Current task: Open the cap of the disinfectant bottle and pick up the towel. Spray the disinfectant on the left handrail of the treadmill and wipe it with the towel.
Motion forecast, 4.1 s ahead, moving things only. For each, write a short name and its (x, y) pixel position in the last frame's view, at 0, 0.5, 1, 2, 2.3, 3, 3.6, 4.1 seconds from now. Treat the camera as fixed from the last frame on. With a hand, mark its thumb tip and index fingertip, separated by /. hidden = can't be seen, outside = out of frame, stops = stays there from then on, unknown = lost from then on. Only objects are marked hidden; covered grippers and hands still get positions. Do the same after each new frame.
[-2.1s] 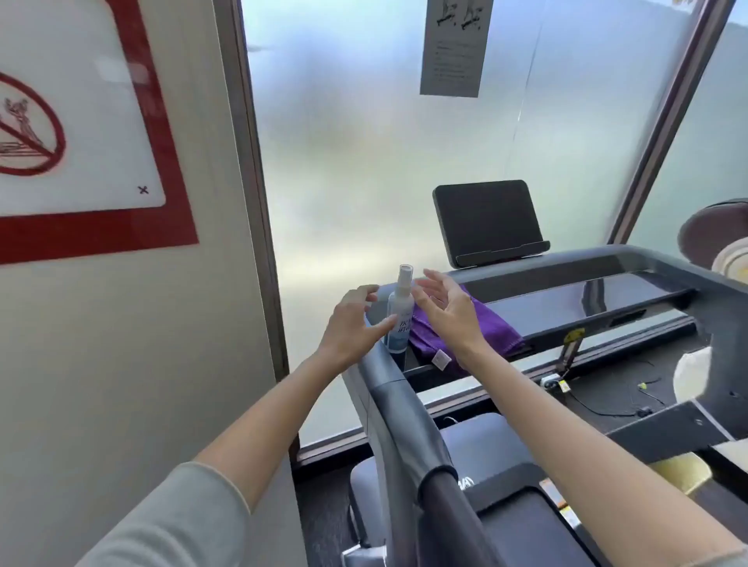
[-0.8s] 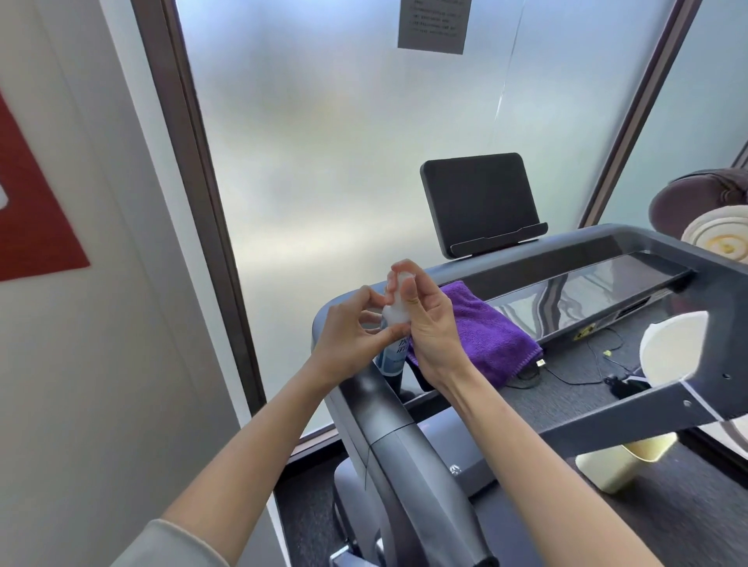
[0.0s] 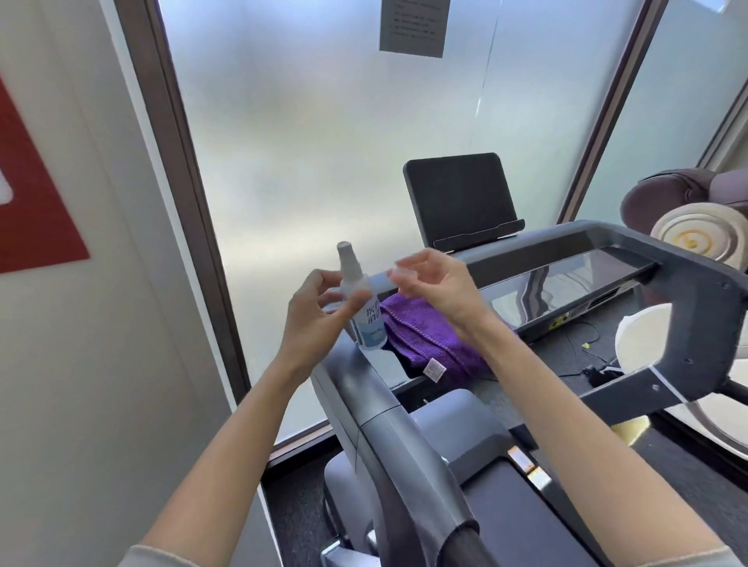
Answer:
white spray bottle with blue label: (362, 304) (353, 296) (375, 314) (402, 301) (422, 278) (465, 294) (480, 299) (503, 276)
small clear plastic bottle cap: (403, 276) (377, 338) (376, 341) (374, 347) stops
purple towel: (430, 337) (430, 337) (430, 337) (430, 337) (430, 337) (430, 337) (449, 323) (455, 243)
left hand: (370, 290)/(353, 283) (362, 287)/(347, 275) (390, 301)/(371, 285) (416, 294)/(373, 258) (420, 316)/(392, 263) (423, 309)/(404, 291) (426, 324)/(404, 316) (411, 226)/(407, 216)
right hand: (391, 273)/(396, 263) (377, 344)/(369, 338) (368, 249)/(367, 236) (409, 257)/(402, 226) (438, 232)/(440, 203) (446, 272)/(474, 223) (461, 280)/(491, 230) (472, 264)/(522, 206)

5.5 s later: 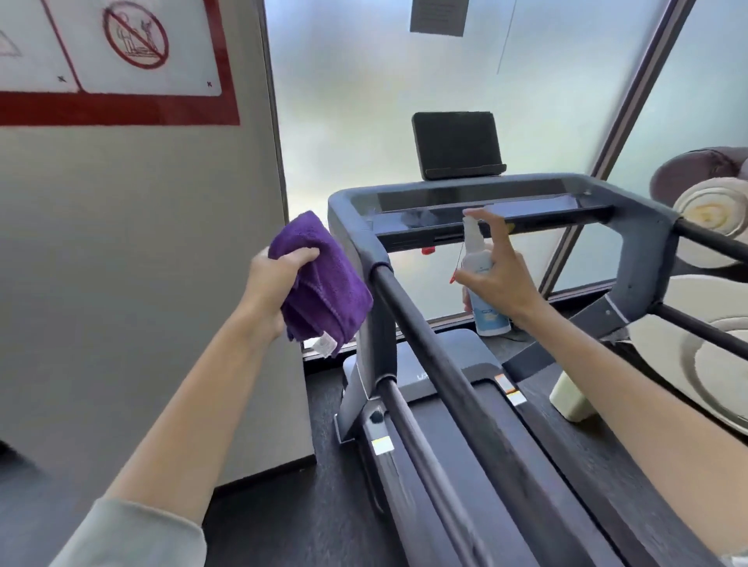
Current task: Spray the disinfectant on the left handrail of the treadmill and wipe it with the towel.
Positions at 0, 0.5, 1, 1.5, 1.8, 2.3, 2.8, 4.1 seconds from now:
white spray bottle with blue label: (483, 281) (483, 306) (457, 302) (458, 304) (490, 324) (510, 343) (547, 380) (670, 546)
purple towel: (323, 284) (399, 341) (419, 345) (409, 344) (413, 364) (456, 411) (501, 475) outside
left hand: (317, 248)/(311, 242) (339, 313)/(333, 309) (356, 319)/(355, 315) (355, 313)/(349, 316) (355, 327)/(347, 332) (369, 346)/(361, 347) (382, 371)/(374, 373) (428, 466)/(418, 464)
right hand: (455, 272)/(466, 216) (460, 303)/(457, 254) (440, 299)/(427, 260) (444, 297)/(433, 256) (473, 320)/(459, 272) (491, 332)/(482, 287) (527, 369)/(510, 317) (623, 513)/(615, 453)

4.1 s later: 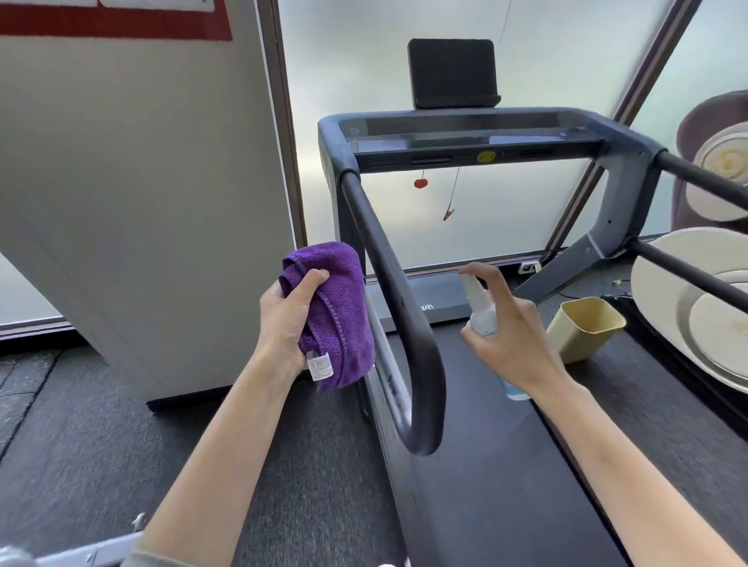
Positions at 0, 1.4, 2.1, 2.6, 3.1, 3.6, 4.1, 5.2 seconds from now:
white spray bottle with blue label: (492, 334) (459, 293) (422, 232) (438, 236) (425, 235) (429, 230) (437, 238) (443, 251)
purple towel: (332, 313) (388, 288) (356, 195) (369, 208) (365, 206) (361, 203) (371, 217) (382, 244)
left hand: (328, 270)/(322, 269) (397, 267)/(384, 259) (368, 185)/(360, 179) (388, 193)/(366, 177) (381, 193)/(360, 175) (376, 191)/(356, 174) (393, 203)/(371, 186) (402, 231)/(374, 208)
right hand: (472, 321)/(462, 271) (434, 290)/(427, 246) (407, 228)/(402, 184) (423, 233)/(418, 191) (409, 230)/(405, 186) (415, 226)/(412, 183) (421, 233)/(421, 189) (424, 243)/(431, 198)

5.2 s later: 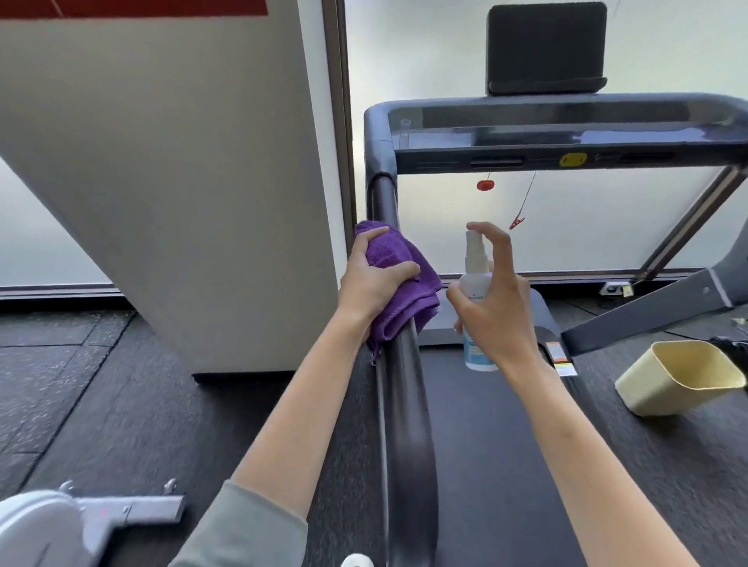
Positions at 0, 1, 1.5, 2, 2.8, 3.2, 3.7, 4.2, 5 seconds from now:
white spray bottle with blue label: (478, 304) (505, 351) (492, 357) (521, 410) (494, 321) (483, 280) (475, 289) (508, 351) (537, 505)
purple towel: (399, 281) (409, 354) (406, 332) (414, 460) (406, 316) (397, 240) (395, 230) (405, 304) (419, 453)
left hand: (426, 269)/(396, 231) (441, 336)/(396, 286) (433, 309)/(395, 271) (460, 444)/(404, 359) (417, 289)/(385, 259) (405, 212)/(379, 198) (405, 207)/(375, 192) (415, 272)/(378, 252) (430, 411)/(385, 358)
right hand: (454, 286)/(469, 230) (474, 328)/(496, 267) (466, 335)/(482, 273) (499, 377)/(521, 317) (470, 303)/(485, 245) (469, 265)/(478, 215) (463, 273)/(472, 222) (482, 327)/(503, 272) (505, 462)/(533, 401)

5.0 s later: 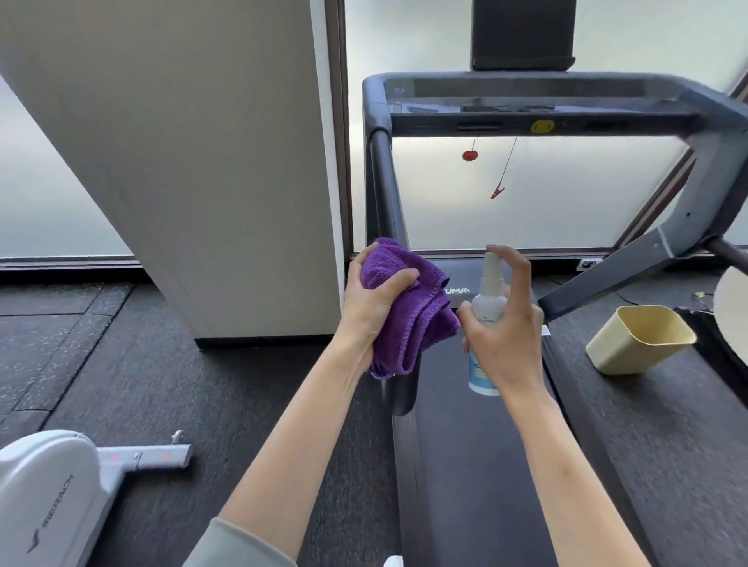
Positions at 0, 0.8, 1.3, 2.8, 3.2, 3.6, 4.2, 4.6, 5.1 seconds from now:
white spray bottle with blue label: (489, 324) (468, 450) (475, 443) (492, 425) (485, 400) (460, 395) (338, 401) (306, 322) (318, 282)
purple towel: (409, 306) (316, 430) (319, 442) (397, 366) (395, 325) (390, 387) (248, 399) (243, 323) (283, 252)
left hand: (417, 269)/(384, 244) (292, 392)/(289, 345) (303, 407)/(288, 353) (437, 371)/(372, 313) (442, 288)/(372, 244) (419, 389)/(372, 334) (249, 360)/(233, 326) (250, 290)/(242, 268) (295, 227)/(295, 213)
right hand: (469, 305)/(486, 251) (452, 422)/(463, 378) (456, 415)/(471, 365) (473, 398)/(493, 351) (468, 376)/(484, 329) (442, 371)/(456, 322) (320, 378)/(331, 325) (299, 313)/(312, 267) (320, 275)/(337, 242)

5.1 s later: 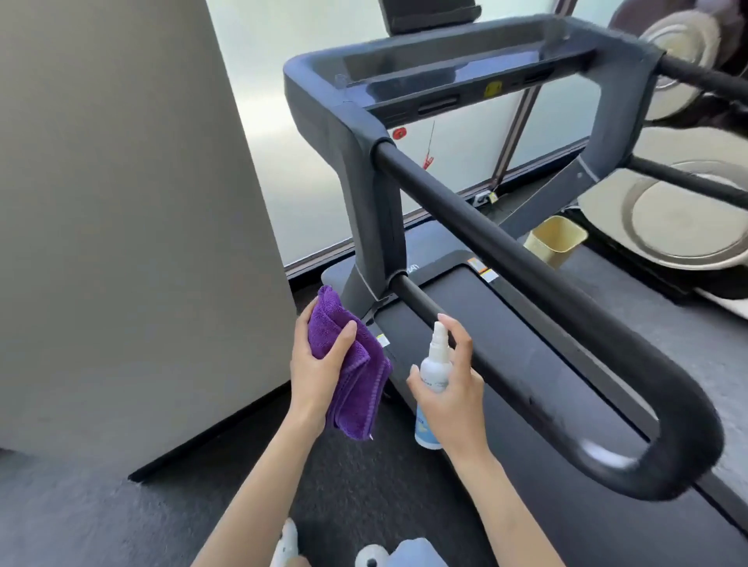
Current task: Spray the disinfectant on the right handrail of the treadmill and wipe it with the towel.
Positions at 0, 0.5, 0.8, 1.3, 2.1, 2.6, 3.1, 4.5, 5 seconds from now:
white spray bottle with blue label: (434, 383) (416, 382) (417, 357) (419, 359) (466, 428) (518, 496) (503, 457) (476, 404) (458, 384)
purple towel: (349, 362) (323, 306) (344, 310) (340, 309) (370, 350) (389, 376) (383, 367) (417, 307) (433, 320)
left hand: (354, 323)/(327, 298) (343, 277)/(342, 255) (366, 283)/(368, 261) (360, 284)/(364, 262) (396, 323)/(396, 294) (415, 349)/(414, 317) (402, 338)/(396, 324) (437, 302)/(451, 301) (475, 332)/(462, 327)
right hand: (414, 367)/(437, 321) (408, 354)/(445, 327) (416, 342)/(444, 307) (422, 347)/(446, 313) (466, 412)/(503, 382) (519, 477)/(565, 450) (503, 439)/(546, 407) (472, 387)/(506, 356) (452, 369)/(482, 332)

